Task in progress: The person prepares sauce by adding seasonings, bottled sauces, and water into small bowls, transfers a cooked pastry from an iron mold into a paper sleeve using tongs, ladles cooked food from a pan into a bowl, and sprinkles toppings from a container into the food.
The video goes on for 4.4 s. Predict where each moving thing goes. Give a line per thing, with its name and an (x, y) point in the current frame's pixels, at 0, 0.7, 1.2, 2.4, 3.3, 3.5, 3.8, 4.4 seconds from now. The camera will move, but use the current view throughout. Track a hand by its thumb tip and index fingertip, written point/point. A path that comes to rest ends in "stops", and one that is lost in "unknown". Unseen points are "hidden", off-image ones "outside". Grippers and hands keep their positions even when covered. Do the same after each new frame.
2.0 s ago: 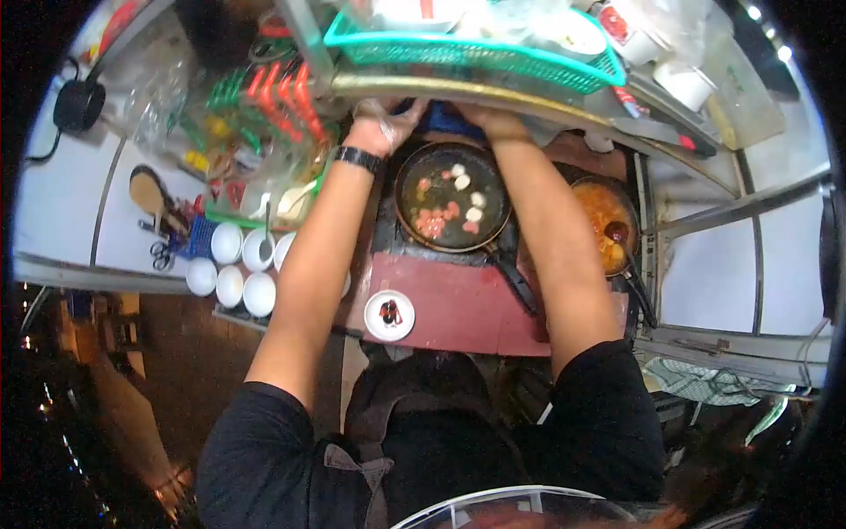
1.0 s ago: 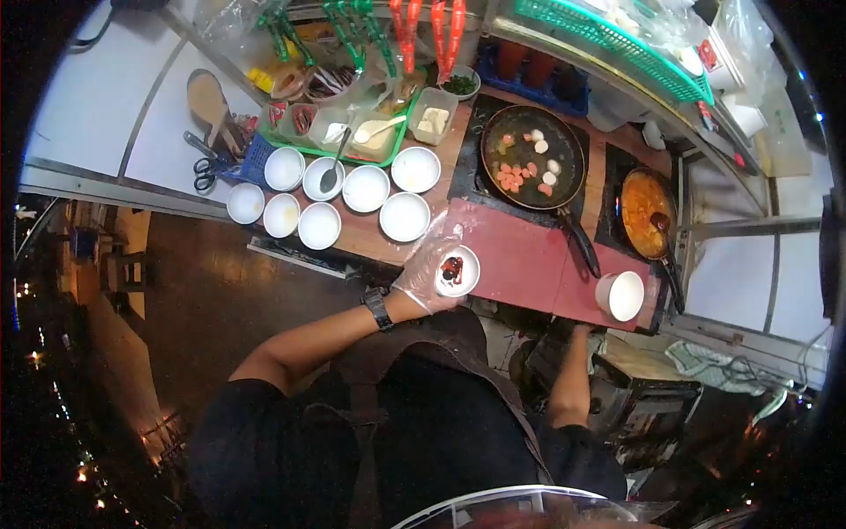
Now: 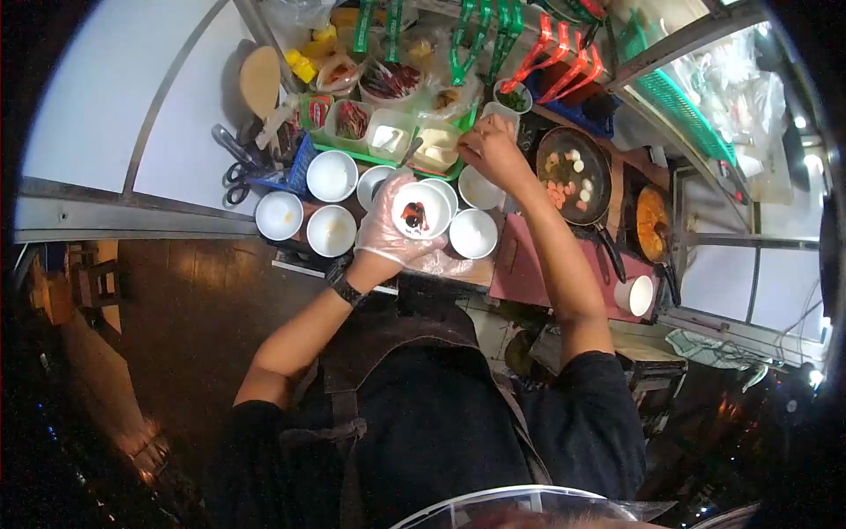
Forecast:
small white bowl with dark sauce: (419, 212) (431, 184) (432, 182) (430, 183) (439, 258) (435, 271) (433, 264) (431, 264)
cream plastic spoon: (449, 148) (449, 147) (444, 151) (447, 150) (463, 131) stops
small seasoning spoon: (390, 139) (390, 139) (390, 139) (390, 139) (399, 128) (401, 125) (393, 131) (391, 130)
left hand: (442, 243)/(407, 177) (458, 206)/(420, 152) (459, 201)/(419, 152) (456, 202)/(414, 152) (444, 282)/(447, 239) (433, 295)/(445, 260) (433, 289)/(437, 255) (378, 169)/(363, 133)
right hand: (463, 149)/(464, 140) (470, 149)/(472, 140) (469, 152)/(472, 144) (469, 152)/(470, 145) (394, 153)/(399, 137) (403, 140)/(403, 131) (400, 133)/(405, 133) (419, 122)/(421, 122)

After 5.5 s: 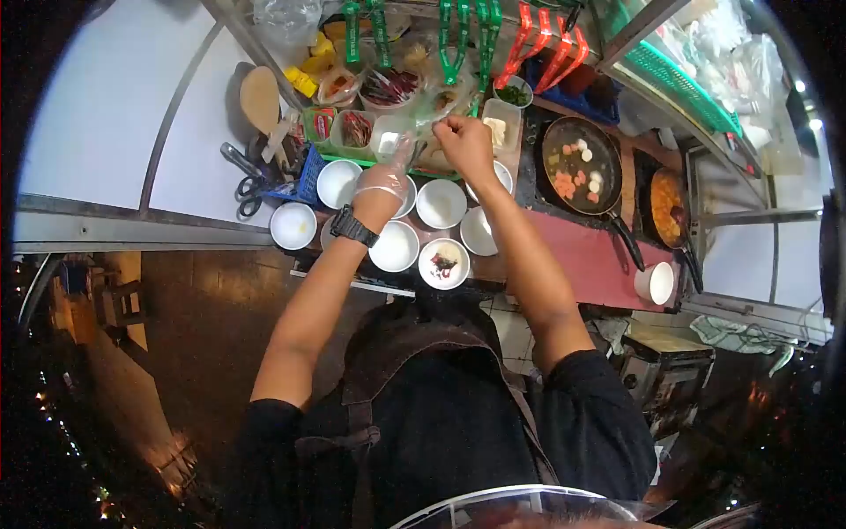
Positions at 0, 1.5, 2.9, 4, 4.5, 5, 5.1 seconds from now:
red seasoning sachet: hidden (369, 103) (449, 238) (455, 228) (464, 210) (363, 125) (369, 127)
left hand: (397, 177)/(405, 132) (395, 286)/(399, 263) (427, 258)/(434, 236) (428, 243)/(433, 220) (421, 244)/(412, 214) (382, 261)/(373, 235) (383, 261)/(373, 236)
right hand: (440, 126)/(439, 131) (361, 116)/(367, 115) (462, 268)/(466, 244) (462, 256)/(469, 236) (468, 235)/(468, 220) (364, 145)/(360, 124) (351, 125)/(353, 111)

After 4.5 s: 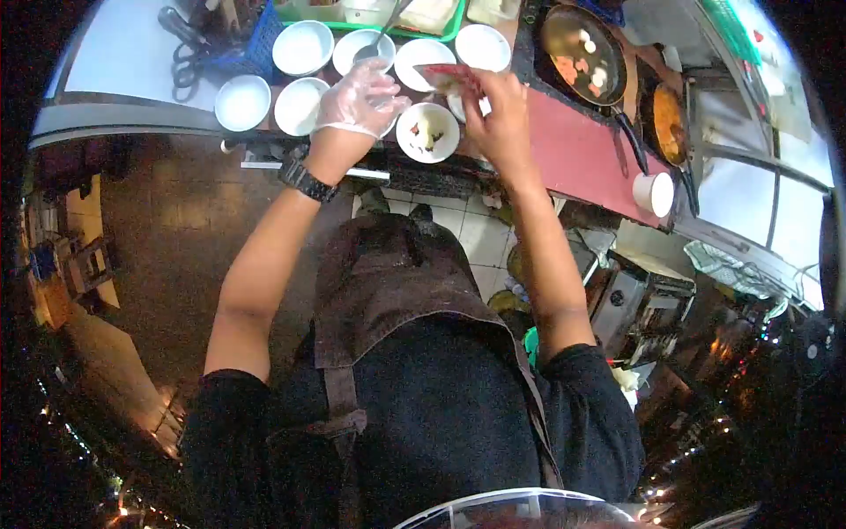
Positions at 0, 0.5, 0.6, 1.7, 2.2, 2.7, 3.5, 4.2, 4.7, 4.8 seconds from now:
red seasoning sachet: (451, 79) outside outside (421, 23) stops
red Royco seasoning sachet: hidden hidden hidden (424, 72) (313, 62) (441, 101) (450, 95) (447, 108) stops
left hand: (401, 103)/(391, 67) (351, 123)/(340, 93) (352, 122)/(340, 93) (400, 82)/(395, 73) (295, 79)/(295, 75) (415, 103)/(421, 77) (418, 98)/(422, 71) (411, 104)/(410, 67) stops
right hand: (462, 93)/(464, 73) outside outside (432, 89)/(441, 92) outside (449, 118)/(461, 91) (453, 114)/(471, 87) (450, 125)/(464, 99) stops

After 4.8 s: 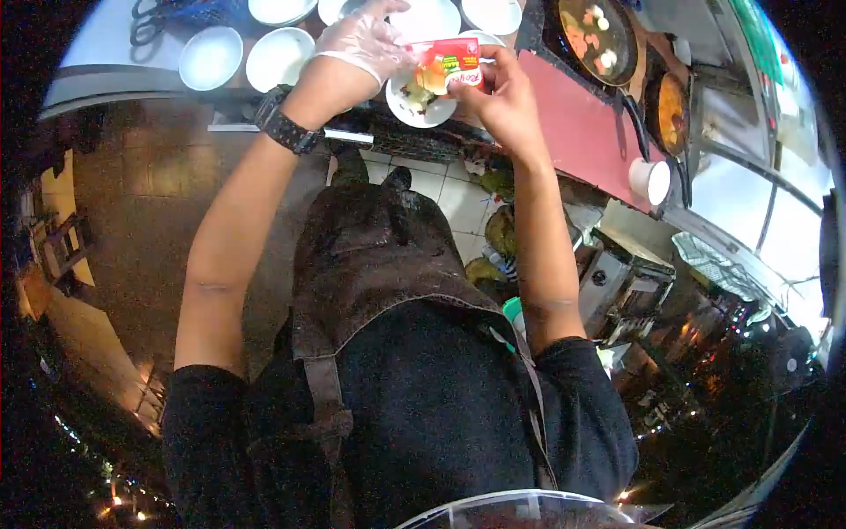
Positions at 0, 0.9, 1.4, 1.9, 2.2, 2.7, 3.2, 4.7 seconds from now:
red Royco seasoning sachet: (446, 67) outside hidden hidden hidden hidden hidden outside
green and red seasoning sachet: outside outside outside (385, 4) (422, 38) (426, 49) (441, 47) outside
left hand: (405, 55)/(410, 15) (361, 62)/(363, 43) (331, 36)/(329, 27) outside (410, 55)/(402, 24) (409, 61)/(409, 24) (405, 60)/(399, 23) (549, 196)/(544, 188)
right hand: (452, 84)/(469, 53) outside outside outside (443, 63)/(452, 34) (448, 74)/(462, 45) (455, 70)/(475, 45) (736, 102)/(746, 102)

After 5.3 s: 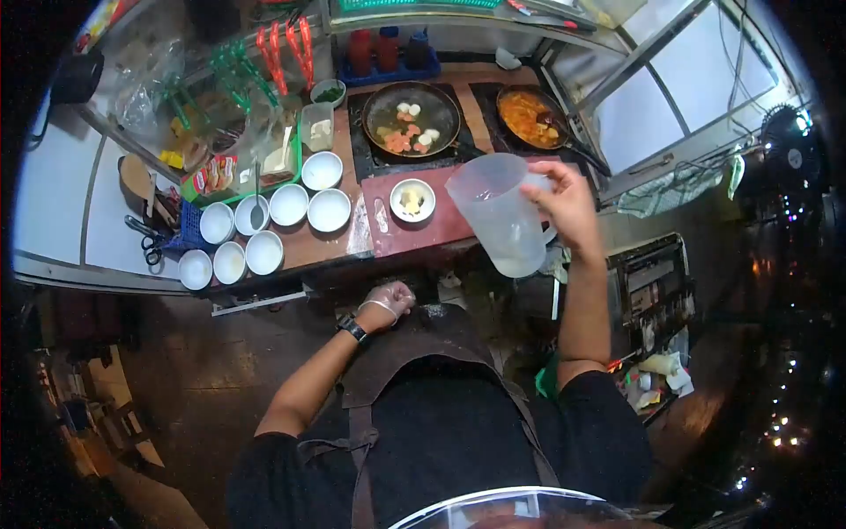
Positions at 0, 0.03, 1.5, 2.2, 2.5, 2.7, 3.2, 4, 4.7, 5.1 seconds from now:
clear plastic pitcher: (500, 214) (494, 220) (504, 69) (566, 84) (590, 92) stops
hinged iron fish pastry mold: hidden hidden hidden hidden (666, 322) (662, 319) (674, 298) (661, 290) (653, 298) (653, 299)
golden fish-shaped pastry: hidden hidden hidden hidden hidden hidden (676, 305) (651, 282) stops
left hand: (410, 300)/(409, 300) (408, 301)/(407, 302) (430, 282)/(426, 284) (445, 188)/(484, 212) (628, 300)/(625, 308) (620, 371)/(610, 364) (643, 336)/(640, 335) (610, 297)/(600, 305) (597, 351)/(591, 361) (606, 361)/(603, 355)
right hand: (524, 188)/(528, 169) (516, 195)/(521, 176) (530, 63)/(534, 51) (530, 201)/(534, 180) (622, 367)/(631, 377) (609, 366)/(603, 362) (643, 340)/(638, 343) (634, 328)/(633, 330) (611, 368)/(607, 371) (596, 376)/(591, 379)

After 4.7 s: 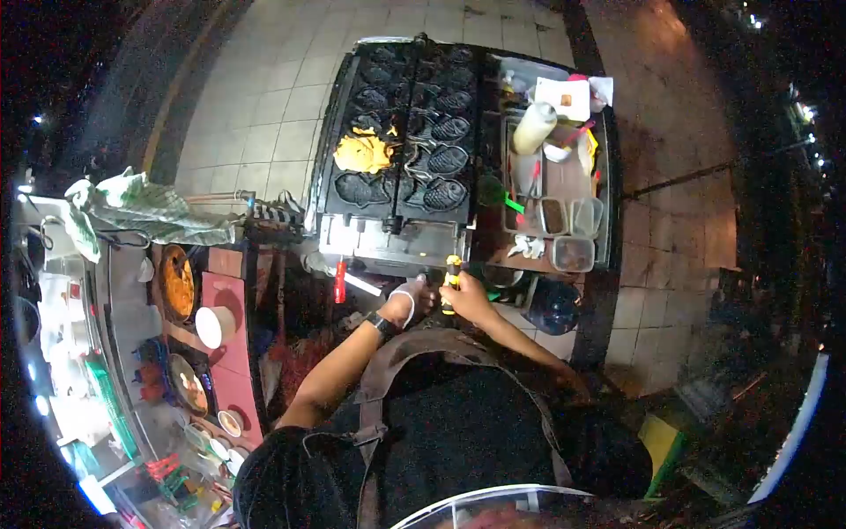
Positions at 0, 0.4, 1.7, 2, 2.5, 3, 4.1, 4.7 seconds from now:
golden fish-shaped pastry: (362, 153) (362, 153) (362, 153) (362, 153) (362, 153) (365, 148) (437, 162) (437, 162)
flat metal spatula: hidden hidden (415, 243) (315, 198) (316, 180) (317, 180) (432, 216) hidden
red-tipped metal tongs: (535, 179) (535, 179) hidden (536, 172) (378, 207) (360, 183) (524, 172) (536, 173)
left hand: (424, 278)/(433, 291) (434, 282)/(424, 284) (398, 275)/(410, 280) (308, 216)/(311, 216) (304, 199)/(310, 205) (300, 202)/(306, 209) (423, 238)/(435, 224) (517, 152)/(524, 152)
right hand: (442, 286)/(448, 287) (456, 294)/(467, 289) (510, 190)/(514, 189) (537, 207)/(538, 204) (387, 204)/(381, 216) (365, 171)/(355, 182) (528, 179)/(532, 178) (567, 111)/(578, 102)

